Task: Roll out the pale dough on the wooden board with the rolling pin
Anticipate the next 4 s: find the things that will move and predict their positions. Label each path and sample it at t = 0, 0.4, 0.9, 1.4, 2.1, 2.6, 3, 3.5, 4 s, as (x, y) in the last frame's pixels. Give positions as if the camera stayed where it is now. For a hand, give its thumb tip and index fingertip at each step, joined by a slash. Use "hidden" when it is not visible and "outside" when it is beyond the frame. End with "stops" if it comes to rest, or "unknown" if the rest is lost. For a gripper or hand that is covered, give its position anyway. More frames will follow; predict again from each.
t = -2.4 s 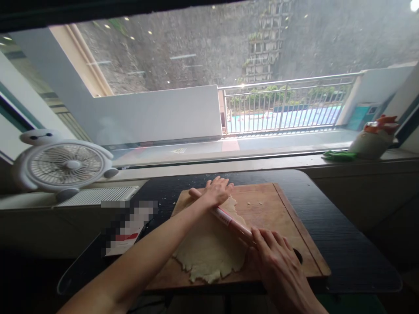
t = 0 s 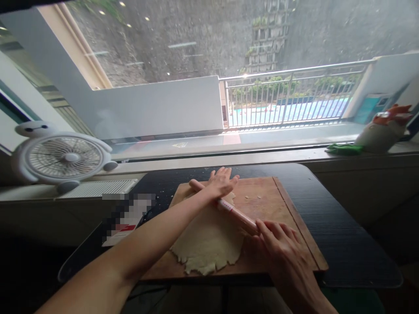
wooden rolling pin with red and white label: (228, 208) (204, 230) (229, 207) (207, 230) (207, 231) (224, 206) (206, 228) (222, 210) (205, 228)
left hand: (238, 177)/(231, 170) (199, 214)/(205, 200) (239, 178)/(234, 169) (206, 210)/(208, 195) (207, 209)/(208, 196) (233, 181)/(229, 176) (208, 210)/(209, 195) (230, 185)/(227, 177) (208, 212)/(207, 196)
right hand: (260, 238)/(255, 223) (232, 269)/(226, 247) (258, 237)/(253, 221) (235, 263)/(227, 243) (236, 264)/(231, 242) (251, 235)/(250, 221) (234, 257)/(227, 237) (249, 242)/(243, 228) (233, 257)/(227, 239)

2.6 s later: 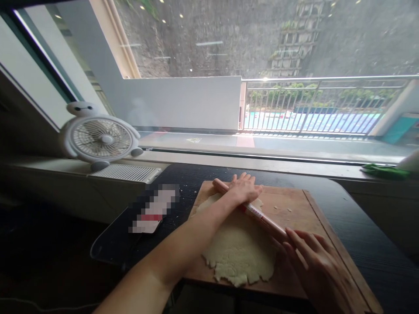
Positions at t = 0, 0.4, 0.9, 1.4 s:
wooden rolling pin with red and white label: (253, 212) (239, 232) (252, 216) (237, 232)
left hand: (263, 187)/(256, 180) (241, 214)/(239, 198) (262, 191)/(255, 182) (241, 216)/(237, 198)
right hand: (289, 251)/(286, 234) (274, 273)/(265, 248) (290, 258)/(280, 241) (273, 272)/(263, 250)

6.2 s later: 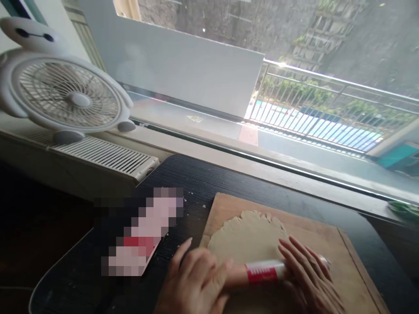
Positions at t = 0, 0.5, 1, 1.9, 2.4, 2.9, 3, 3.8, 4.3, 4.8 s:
wooden rolling pin with red and white label: (254, 274) (268, 260) (269, 246) (270, 253) (264, 221) (268, 240) (263, 228) (265, 234) (266, 238) (261, 221)
right hand: (285, 278)/(281, 247) (291, 286)/(290, 253) (292, 269)/(288, 241) (290, 280)/(290, 249) (287, 226)/(282, 223) (285, 256)/(286, 232) (285, 237)/(283, 223) (286, 249)/(282, 231) (286, 254)/(285, 231) (287, 229)/(283, 223)

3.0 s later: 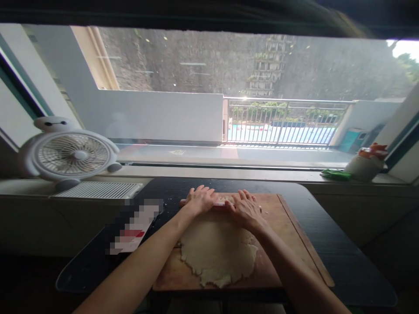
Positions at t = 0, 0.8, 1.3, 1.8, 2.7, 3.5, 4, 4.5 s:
right hand: (229, 202)/(233, 199) (229, 209)/(231, 203) (230, 212)/(233, 202) (231, 198)/(234, 199) (231, 196)/(234, 199) (232, 195)/(234, 198) (239, 198)/(238, 188) (238, 193)/(238, 193)

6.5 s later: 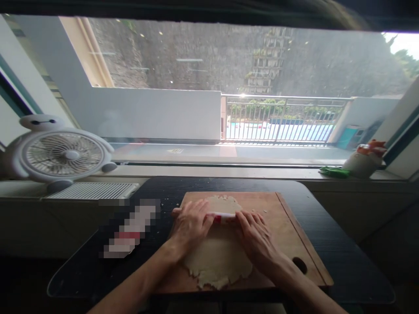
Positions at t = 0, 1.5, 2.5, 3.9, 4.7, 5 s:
wooden rolling pin with red and white label: (218, 217) (241, 210) (239, 218) (239, 223) (211, 238) (219, 232)
left hand: (214, 214)/(214, 205) (241, 179)/(236, 181) (242, 193)/(237, 187) (251, 207)/(246, 197) (204, 227)/(209, 216) (223, 206)/(221, 196)
right hand: (242, 227)/(235, 214) (269, 232)/(263, 218) (265, 244)/(261, 228) (267, 249)/(262, 237) (242, 274)/(230, 253) (246, 262)/(242, 244)

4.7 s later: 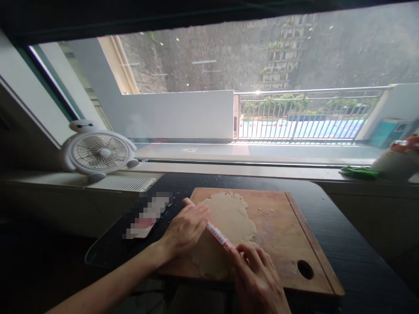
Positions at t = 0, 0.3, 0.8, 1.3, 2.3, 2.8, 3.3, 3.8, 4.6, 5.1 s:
wooden rolling pin with red and white label: (213, 231) (223, 227) (211, 240) (218, 231) (214, 242) (229, 221) (217, 238) (224, 229) (230, 219) (224, 230)
left hand: (208, 220)/(214, 210) (228, 203)/(228, 193) (209, 219)/(211, 208) (225, 208)/(224, 198) (214, 225)/(217, 211) (237, 194)/(233, 191) (216, 221)/(219, 209) (226, 205)/(228, 198) (235, 195)/(233, 191) (227, 208)/(226, 200)
right hand: (241, 268)/(230, 246) (247, 257)/(243, 240) (239, 267)/(231, 248) (245, 262)/(240, 244) (241, 278)/(236, 256) (261, 252)/(258, 233) (252, 266)/(242, 251) (260, 261)/(251, 244) (266, 254)/(261, 238) (257, 261)/(252, 244)

